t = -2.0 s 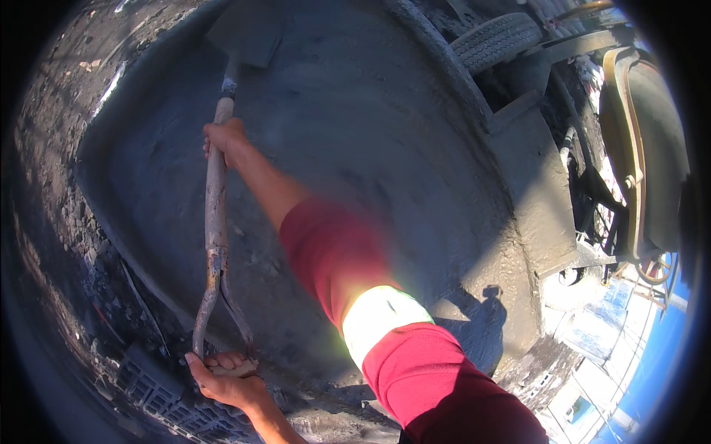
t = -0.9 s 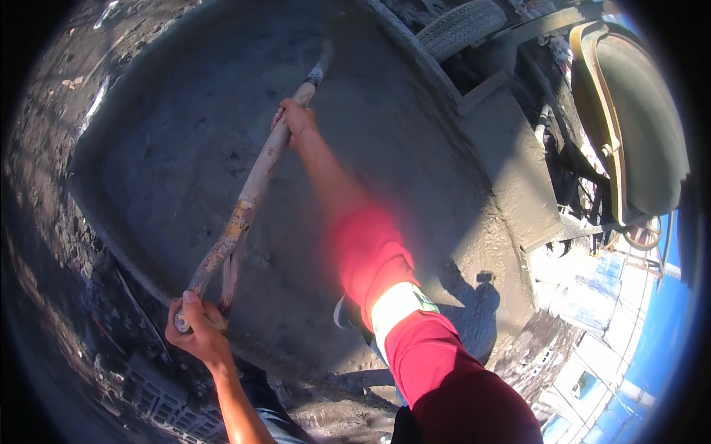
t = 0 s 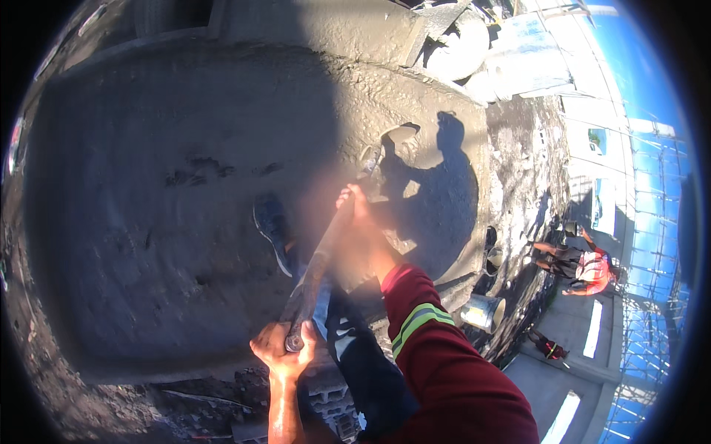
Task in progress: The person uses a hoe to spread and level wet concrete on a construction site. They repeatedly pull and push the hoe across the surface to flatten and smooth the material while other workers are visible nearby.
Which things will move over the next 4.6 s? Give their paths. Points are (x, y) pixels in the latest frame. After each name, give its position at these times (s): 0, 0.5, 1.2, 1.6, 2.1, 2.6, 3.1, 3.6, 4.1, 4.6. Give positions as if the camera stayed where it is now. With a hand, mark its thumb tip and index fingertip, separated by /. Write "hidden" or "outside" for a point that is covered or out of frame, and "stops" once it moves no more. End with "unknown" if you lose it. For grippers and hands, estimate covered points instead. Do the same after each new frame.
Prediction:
wooden D-handle shovel: (339, 222) (174, 186) (310, 117) (289, 132) (330, 91) (382, 156) (241, 109) (429, 135) (231, 128) (393, 116)
left hand: (300, 323)/(285, 331) (67, 381)/(85, 397) (209, 159)/(195, 182) (105, 265)/(114, 295) (220, 72)/(211, 101) (343, 200)/(312, 198) (53, 168)/(57, 199) (431, 180)/(411, 167) (40, 221)/(49, 254) (389, 101)/(366, 110)
right hand: (347, 183)/(345, 189) (181, 157)/(184, 165) (337, 102)/(339, 110) (302, 120)/(302, 126) (336, 92)/(336, 94) (401, 138)/(399, 143) (254, 102)/(252, 108) (434, 127)/(427, 130) (238, 118)/(239, 123) (407, 109)/(402, 113)

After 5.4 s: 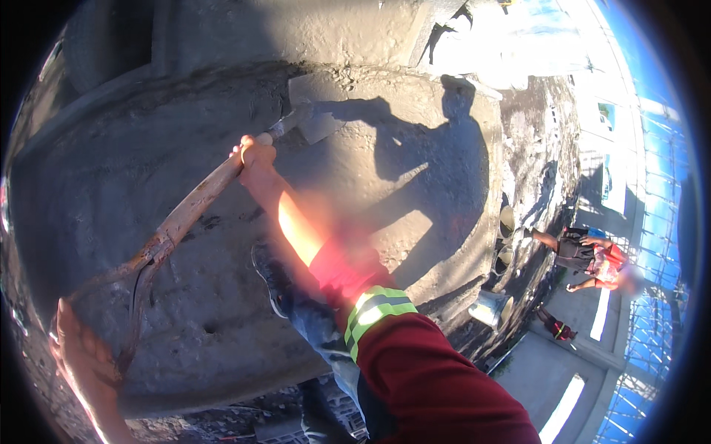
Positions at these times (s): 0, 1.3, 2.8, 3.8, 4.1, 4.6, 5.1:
wooden D-handle shovel: (226, 174) (223, 235) (328, 192) (222, 273) (284, 275) (420, 385) (511, 424)
left hand: (63, 301)/(74, 318) (161, 419)/(178, 427) (240, 316)/(250, 334) (192, 417)/(207, 422) (209, 389)/(219, 399) outside outside
right hand: (247, 138)/(250, 142) (223, 188)/(227, 191) (333, 149)/(332, 154) (218, 229)/(221, 229) (290, 227)/(291, 230) (425, 329)/(410, 321) (424, 442)/(409, 438)

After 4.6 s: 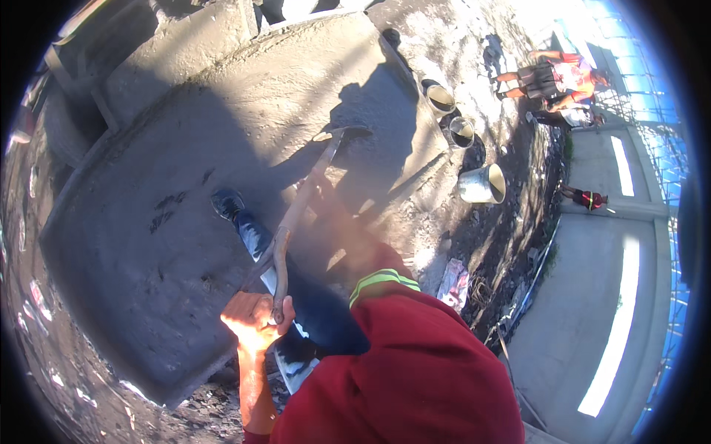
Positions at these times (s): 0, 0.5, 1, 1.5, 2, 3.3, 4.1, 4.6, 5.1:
wooden D-handle shovel: (301, 200) (442, 210) (474, 185) (353, 255) (291, 302) (441, 152) (418, 182) (274, 343) (276, 286)
left hand: (285, 293)/(268, 307) (432, 256)/(419, 261) (479, 239)/(470, 256) (344, 426)/(354, 431) (264, 441)/outside (399, 193)/(408, 206) (393, 288)/(397, 296) outside (202, 414)/(219, 427)
right hand: (319, 173)/(310, 176) (456, 336)/(441, 339) (427, 232)/(420, 235) (337, 227)/(333, 232) (282, 278)/(284, 282) (433, 139)/(434, 144) (411, 153)/(412, 161) (268, 319)/(267, 321) (278, 259)/(279, 262)

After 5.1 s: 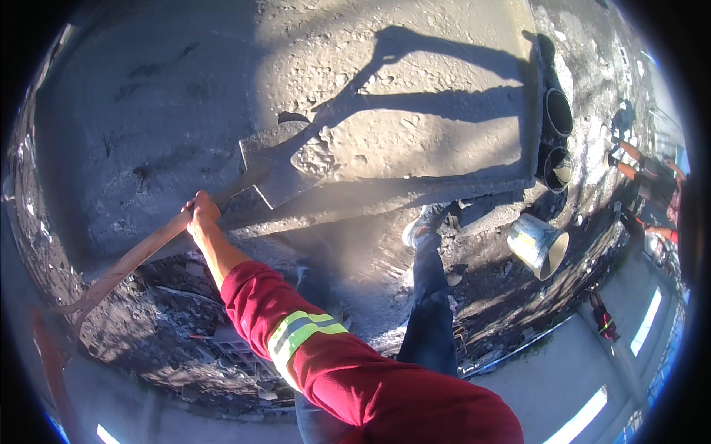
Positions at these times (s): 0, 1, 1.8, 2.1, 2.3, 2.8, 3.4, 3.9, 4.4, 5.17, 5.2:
wooden D-handle shovel: (178, 225) (486, 183) (561, 211) (303, 228) (172, 276) (274, 171) (369, 179) (495, 193) (575, 222) (248, 238) (231, 241)
left hand: (52, 327)/(62, 345) (304, 265)/(317, 297) (492, 351)/(469, 351) (157, 384)/(177, 397) (109, 421)/(125, 431) (154, 308)/(168, 322) (213, 321)/(230, 338) (351, 295)/(364, 318) (563, 325)/(559, 325) (186, 383)/(203, 393) (184, 390)/(201, 399)
right hand: (202, 190)/(200, 195) (486, 152)/(483, 158) (559, 170)/(550, 177) (322, 170)/(325, 186) (177, 231)/(180, 239) (288, 124)/(289, 131) (378, 138)/(373, 146) (491, 162)/(491, 169) (561, 182)/(558, 189) (257, 171)/(263, 188) (233, 182)/(240, 196)

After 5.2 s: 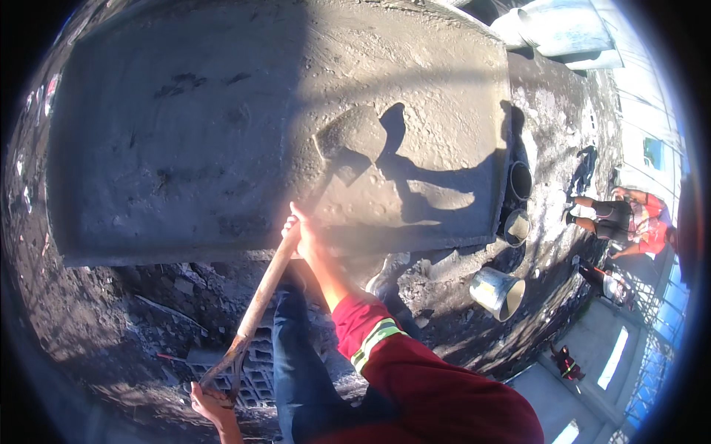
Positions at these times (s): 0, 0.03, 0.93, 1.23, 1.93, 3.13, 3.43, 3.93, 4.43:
wooden D-handle shovel: (283, 253) (266, 254) (357, 200) (397, 205) (509, 207) (215, 261) (334, 228) (416, 216) (514, 203)
left hand: (190, 385)/(207, 396) (185, 391)/(203, 402) (257, 295)/(268, 312) (297, 293)/(310, 310) (491, 240)/(485, 254) (87, 392)/(106, 410) (192, 304)/(199, 327) (293, 275)/(301, 299) (482, 240)/(476, 253)
right hand: (295, 202)/(297, 217) (273, 206)/(275, 220) (356, 169)/(356, 173) (398, 174)/(396, 177) (504, 180)/(502, 184) (227, 225)/(227, 233) (346, 200)/(342, 206) (422, 189)/(421, 193) (508, 177)/(507, 182)

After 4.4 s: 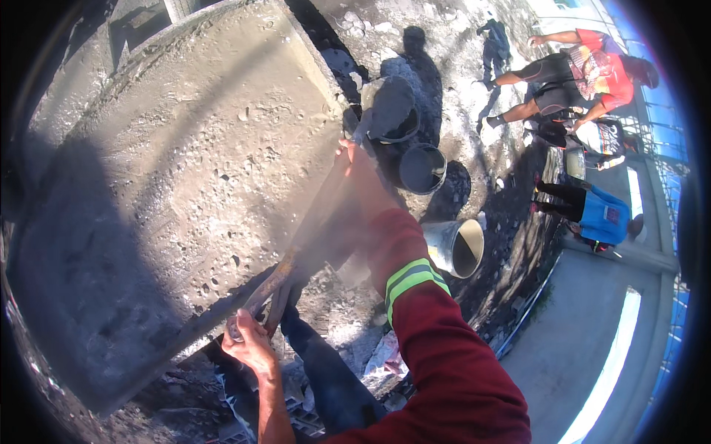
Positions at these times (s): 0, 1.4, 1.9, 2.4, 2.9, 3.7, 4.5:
wooden D-handle shovel: (330, 189) (171, 344) (248, 290) (324, 198) (337, 222) (131, 384) (186, 330)
left hand: (241, 314)/(252, 327) (105, 423)/(116, 436) (177, 403)/(192, 416) (219, 339)/(238, 352) (344, 399)/(319, 397) unknown
right hand: (340, 140)/(342, 148) (176, 316)/(176, 322) (254, 251)/(255, 256) (330, 149)/(331, 154) (343, 164)/(343, 177) (131, 356)/(132, 361) (210, 276)/(212, 278)

